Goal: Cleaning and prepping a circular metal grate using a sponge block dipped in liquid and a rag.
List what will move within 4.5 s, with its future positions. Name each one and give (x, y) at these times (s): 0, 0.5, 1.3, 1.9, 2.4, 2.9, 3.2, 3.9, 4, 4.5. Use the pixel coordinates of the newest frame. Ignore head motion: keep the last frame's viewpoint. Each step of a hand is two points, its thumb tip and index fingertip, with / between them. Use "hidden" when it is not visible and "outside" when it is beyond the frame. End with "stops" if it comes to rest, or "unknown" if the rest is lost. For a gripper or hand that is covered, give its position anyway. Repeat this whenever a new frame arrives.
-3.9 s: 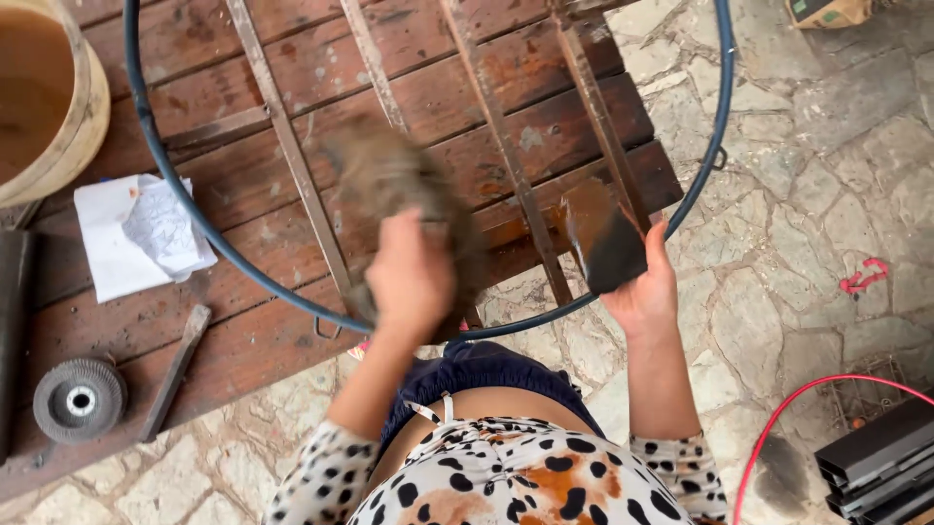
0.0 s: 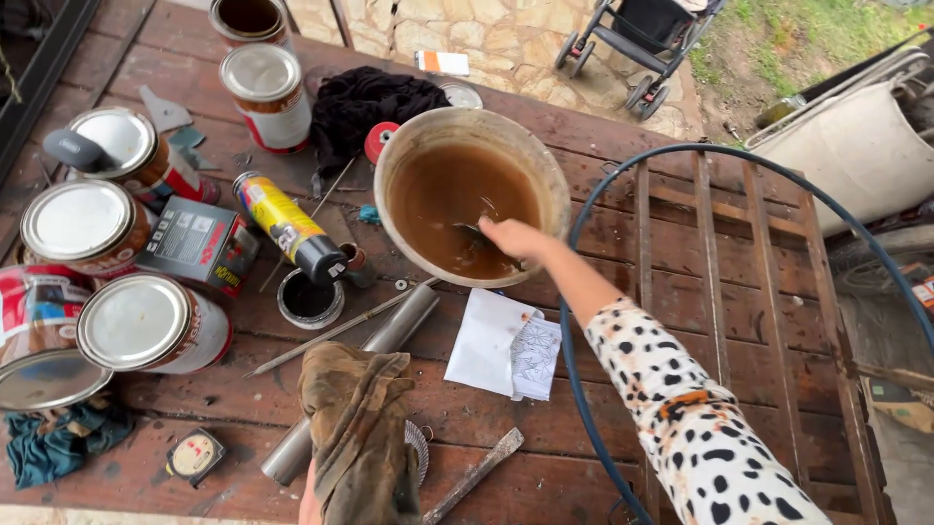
black sanding sponge block: (474, 229) (526, 236) outside outside outside outside outside (845, 523) outside (824, 517)
right hand: (480, 217)/(488, 236) (553, 213)/(525, 216) outside/(845, 518) outside/(831, 512) outside/(832, 518) outside outside/(842, 519) outside/(825, 507) outside/(807, 519) outside/(802, 507)

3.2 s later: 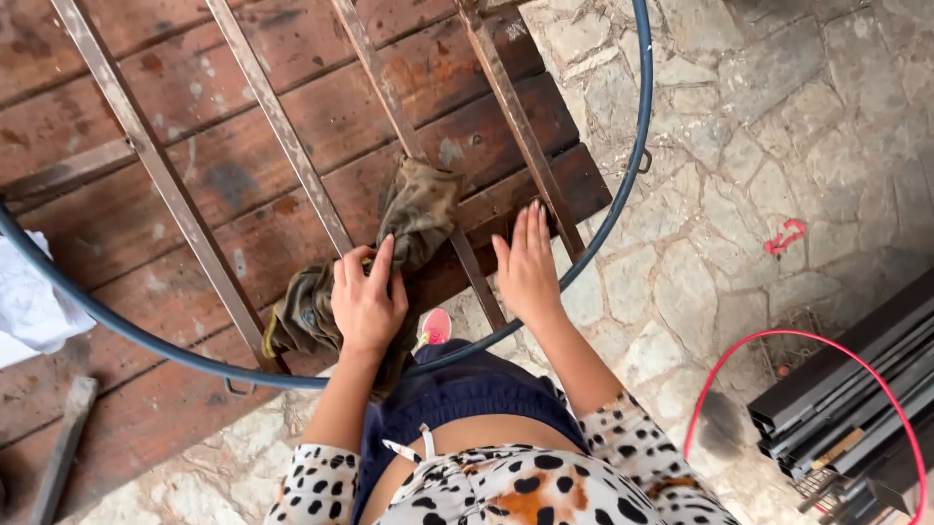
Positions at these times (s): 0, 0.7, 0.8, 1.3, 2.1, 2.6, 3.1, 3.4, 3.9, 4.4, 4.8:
black sanding sponge block: (531, 219) (514, 216) (496, 231) (489, 224) (491, 222) (516, 220) (508, 230) (506, 230) (494, 221) (554, 233) (518, 222)
right hand: (487, 239)/(515, 210) (485, 248)/(496, 209) (479, 274)/(481, 235) (478, 263)/(471, 227) (477, 258)/(472, 224) (500, 247)/(497, 214) (495, 264)/(491, 231) (496, 265)/(491, 233) (481, 258)/(482, 221) (579, 227)/(559, 208) (522, 268)/(501, 219)

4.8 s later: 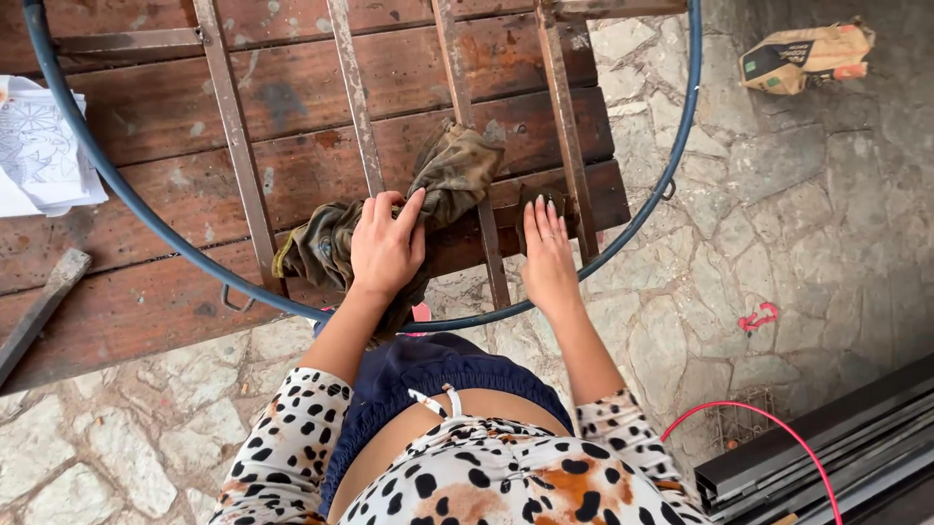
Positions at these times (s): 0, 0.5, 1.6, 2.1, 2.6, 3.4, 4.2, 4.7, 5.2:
black sanding sponge block: (541, 213) (533, 210) (533, 220) (523, 222) (528, 216) (551, 213) (538, 224) (518, 213) (549, 205)
right hand: (535, 258)/(527, 206) (534, 260)/(522, 208) (531, 249)/(535, 204) (536, 272)/(512, 220) (532, 264)/(513, 209) (532, 215)/(538, 196) (528, 229)/(530, 211) (524, 267)/(504, 212) (548, 252)/(533, 196)

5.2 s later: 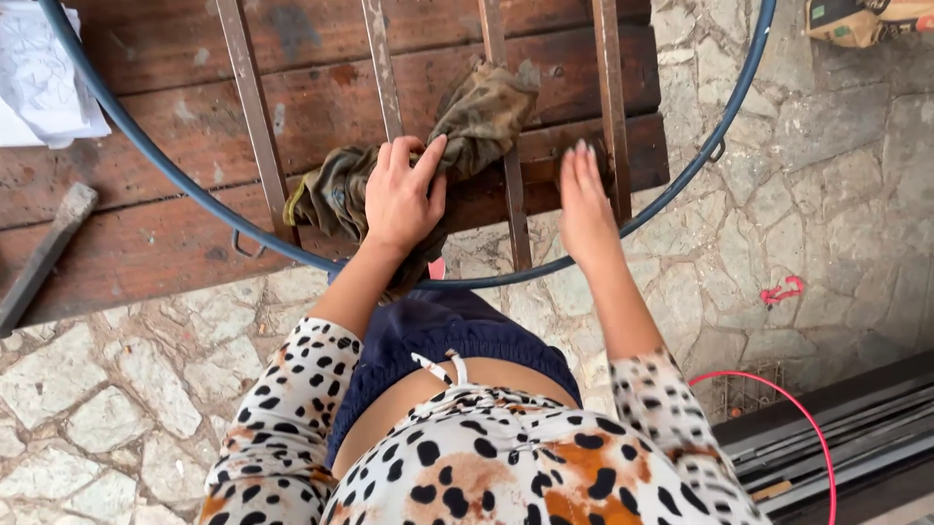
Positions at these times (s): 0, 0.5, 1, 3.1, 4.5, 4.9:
dirty olive-brown rag: (409, 160) (408, 159) (357, 156) (25, 242) (315, 209) (322, 200)
black sanding sponge block: (584, 162) (547, 177) (608, 199) outside (577, 195) (577, 178)
left hand: (439, 172)/(441, 138) (441, 174)/(442, 139) (308, 126)/(309, 108) outside/(33, 223) (336, 209)/(323, 181) (340, 200)/(326, 175)
right hand: (578, 214)/(568, 151) (554, 234)/(530, 172) (625, 219)/(625, 178) outside (572, 234)/(560, 177) (563, 224)/(554, 172)

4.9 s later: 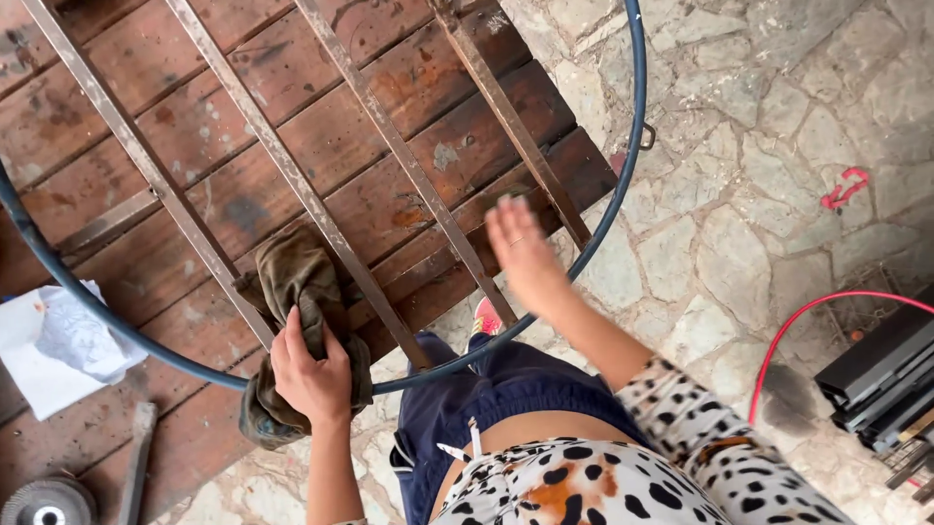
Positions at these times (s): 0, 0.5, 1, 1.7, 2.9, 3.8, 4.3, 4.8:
black sanding sponge block: (512, 213) (523, 220) (505, 238) (512, 219) (508, 231) (512, 221) (510, 231) (495, 233)
left hand: (316, 324)/(293, 312) (316, 328)/(290, 314) (320, 330)/(294, 314) (328, 332)/(296, 311) (339, 336)/(314, 310) stops
right hand: (520, 257)/(488, 218) (522, 262)/(485, 219) (493, 248)/(496, 219) (535, 269)/(481, 224) (537, 277)/(487, 231) (532, 268)/(482, 215) (538, 273)/(490, 223) (535, 278)/(480, 230)

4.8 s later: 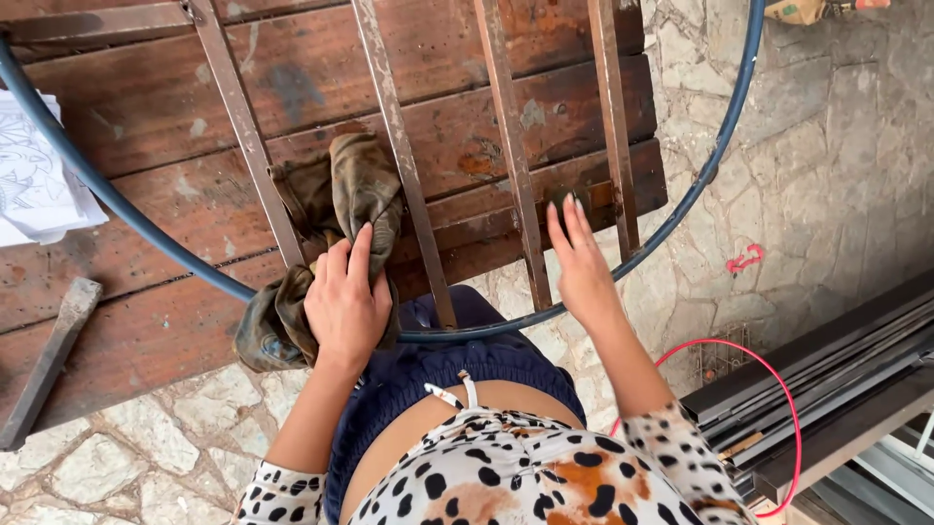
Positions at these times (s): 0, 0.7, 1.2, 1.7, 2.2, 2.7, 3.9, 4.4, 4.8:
dirty olive-brown rag: (330, 248) (326, 243) (446, 217) (511, 189) (521, 205) (512, 195) (516, 293) (365, 487) outside
black sanding sponge block: (566, 211) (588, 203) (700, 203) (746, 233) (789, 208) (803, 228) (815, 237) (705, 257) (428, 357)
left hand: (375, 266)/(365, 228) (372, 265)/(370, 224) (497, 235)/(489, 178) (581, 210)/(586, 171) (572, 242)/(585, 205) (567, 212)/(575, 173) (507, 276)/(476, 251) outside/(296, 492) outside
right hand: (588, 267)/(555, 203) (583, 254)/(552, 194) (694, 229)/(708, 182) (738, 254)/(751, 223) (780, 235)/(806, 205) (795, 248)/(819, 226) (810, 258)/(834, 236) (723, 288)/(712, 237) (456, 384)/(430, 331)

